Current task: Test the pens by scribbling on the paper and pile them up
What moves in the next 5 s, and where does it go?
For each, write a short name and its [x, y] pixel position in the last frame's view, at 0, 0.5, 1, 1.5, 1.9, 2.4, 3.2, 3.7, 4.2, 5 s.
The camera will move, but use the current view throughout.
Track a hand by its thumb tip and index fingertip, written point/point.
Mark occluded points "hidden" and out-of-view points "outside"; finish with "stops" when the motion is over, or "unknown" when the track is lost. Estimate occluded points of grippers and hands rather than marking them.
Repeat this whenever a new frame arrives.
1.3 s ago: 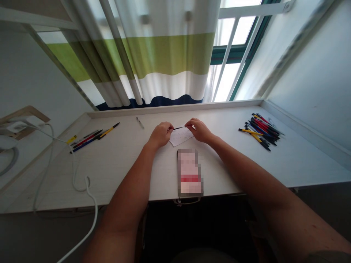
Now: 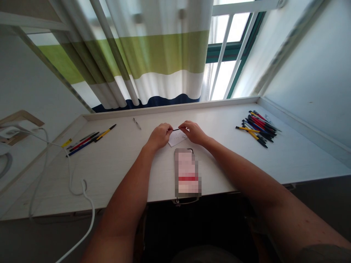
grey and white ballpoint pen: [176, 129] [180, 130] [181, 131] [181, 134] [185, 135] stops
left hand: [171, 131]/[173, 132] [171, 132]/[173, 133] [171, 132]/[173, 133] [178, 137]/[180, 134] [166, 129]/[168, 128] [170, 130]/[171, 131] [173, 129]/[174, 129] [161, 125]/[162, 124] [161, 126]/[164, 128] [181, 124]/[177, 126]
right hand: [180, 128]/[176, 130] [191, 128]/[188, 127] [187, 130]/[185, 130] [184, 135]/[181, 136] [187, 125]/[184, 124] [182, 124]/[180, 126] [180, 126]/[179, 125] [181, 122]/[182, 121] [183, 124]/[179, 121] [175, 129]/[176, 128]

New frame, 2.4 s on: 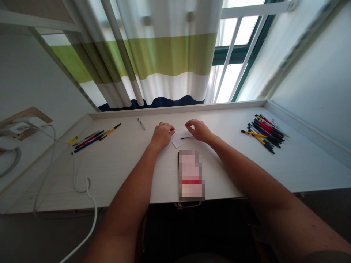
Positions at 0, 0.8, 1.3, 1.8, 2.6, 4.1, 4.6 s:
grey and white ballpoint pen: [189, 137] [189, 137] [189, 137] [189, 137] [189, 137] [189, 128] [193, 123]
left hand: [173, 131]/[175, 132] [177, 130]/[178, 130] [165, 126]/[165, 124] [165, 127]/[167, 129] [185, 125]/[181, 127] [172, 119]/[173, 119] [174, 126]/[177, 124]
right hand: [186, 126]/[183, 127] [184, 127]/[183, 126] [185, 123]/[186, 122] [187, 125]/[183, 122] [179, 130]/[180, 129] [186, 128]/[185, 129] [190, 122]/[189, 124]

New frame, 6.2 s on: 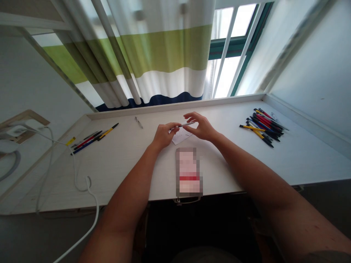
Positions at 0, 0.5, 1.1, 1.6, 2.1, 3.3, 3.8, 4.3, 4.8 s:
grey and white ballpoint pen: [184, 124] [182, 125] [180, 125] [181, 125] [180, 120] [172, 119] [173, 117] [214, 114] [201, 117]
left hand: [178, 129]/[182, 126] [178, 129]/[181, 126] [176, 128]/[178, 126] [176, 129]/[179, 127] [179, 125]/[179, 123] [174, 115]/[172, 118] [176, 116]/[175, 117] [179, 134]/[180, 126] [176, 133]/[173, 128]
right hand: [183, 127]/[182, 120] [186, 120]/[190, 127] [186, 124]/[187, 123] [186, 124]/[187, 127] [182, 126]/[184, 121] [180, 126]/[178, 125] [178, 124]/[179, 117] [221, 96]/[217, 111] [205, 101]/[198, 116]

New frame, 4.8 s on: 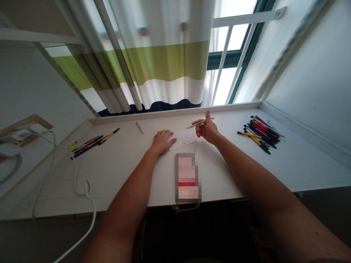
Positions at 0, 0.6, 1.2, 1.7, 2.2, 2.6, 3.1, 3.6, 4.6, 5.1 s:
grey and white ballpoint pen: [200, 123] [194, 127] [197, 119] [193, 126] [239, 130] [260, 142] [254, 141] stops
yellow ballpoint pen: [109, 136] [109, 136] [109, 136] [109, 136] [109, 136] [109, 136] [109, 136] [109, 136] [165, 120] [184, 130]
black pen tip section: [116, 130] [116, 130] [116, 130] [116, 130] [116, 130] [116, 130] [116, 130] [116, 130] [159, 114] [176, 125]
left hand: [175, 139]/[173, 133] [177, 139]/[175, 134] [177, 138]/[174, 133] [189, 135]/[189, 132] [230, 132]/[231, 132] [251, 138]/[250, 143] [226, 134]/[229, 130] [97, 156]/[100, 150] [156, 115]/[157, 116] [183, 122]/[185, 126]
right hand: [203, 109]/[196, 123] [186, 129]/[187, 133] [190, 124]/[192, 127] [187, 122]/[194, 112] [252, 131]/[253, 132] [265, 150]/[261, 151] [247, 143]/[244, 142] [116, 150]/[112, 150] [161, 121]/[164, 120] [184, 133]/[188, 137]

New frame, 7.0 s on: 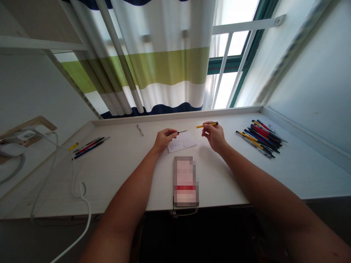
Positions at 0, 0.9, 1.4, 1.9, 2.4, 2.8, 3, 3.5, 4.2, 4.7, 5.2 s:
yellow ballpoint pen: [207, 125] [190, 141] [191, 142] [191, 142] [191, 141] [191, 141] [193, 141] [193, 141] [190, 140] stops
black pen tip section: [175, 133] [177, 140] [169, 139] [161, 140] [153, 141] [153, 141] [153, 141] [153, 141] hidden hidden hidden
left hand: [178, 133]/[177, 132] [181, 142]/[184, 142] [170, 140]/[174, 140] [164, 135]/[167, 131] [178, 140]/[180, 140] [170, 137]/[171, 138] [144, 122]/[150, 125] [147, 126]/[153, 129] [164, 137]/[164, 135] [173, 143]/[175, 144] [176, 143]/[177, 143]
right hand: [203, 124]/[205, 124] [189, 142]/[186, 142] [191, 143]/[189, 143] [191, 143]/[188, 143] [189, 142]/[187, 143] [191, 139]/[188, 139] [207, 124]/[204, 123] [208, 125]/[204, 126] [187, 141]/[184, 142] stops

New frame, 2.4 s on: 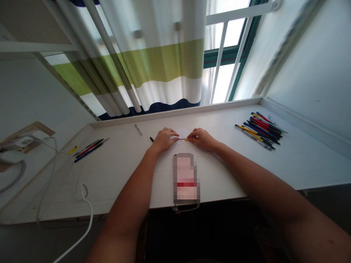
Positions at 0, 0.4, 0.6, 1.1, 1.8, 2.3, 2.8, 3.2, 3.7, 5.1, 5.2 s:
black pen tip section: [152, 140] [152, 140] [152, 140] [152, 140] hidden hidden hidden hidden [165, 136] [174, 137] [175, 137]
left hand: [177, 138]/[179, 137] [169, 135]/[170, 135] [141, 122]/[148, 124] [145, 125]/[151, 128] [163, 135]/[163, 133] [172, 141]/[174, 141] [175, 140]/[177, 141] [175, 140]/[177, 141] [164, 131]/[161, 134] [171, 139]/[171, 139] [171, 139]/[171, 140]
right hand: [189, 138]/[187, 139] [190, 135]/[187, 136] [206, 120]/[202, 119] [207, 120]/[203, 122] [186, 138]/[183, 139] [185, 138]/[183, 140] [185, 138]/[182, 140] [185, 138]/[182, 140] [184, 139]/[181, 139] [189, 135]/[187, 137] [189, 135]/[187, 137]

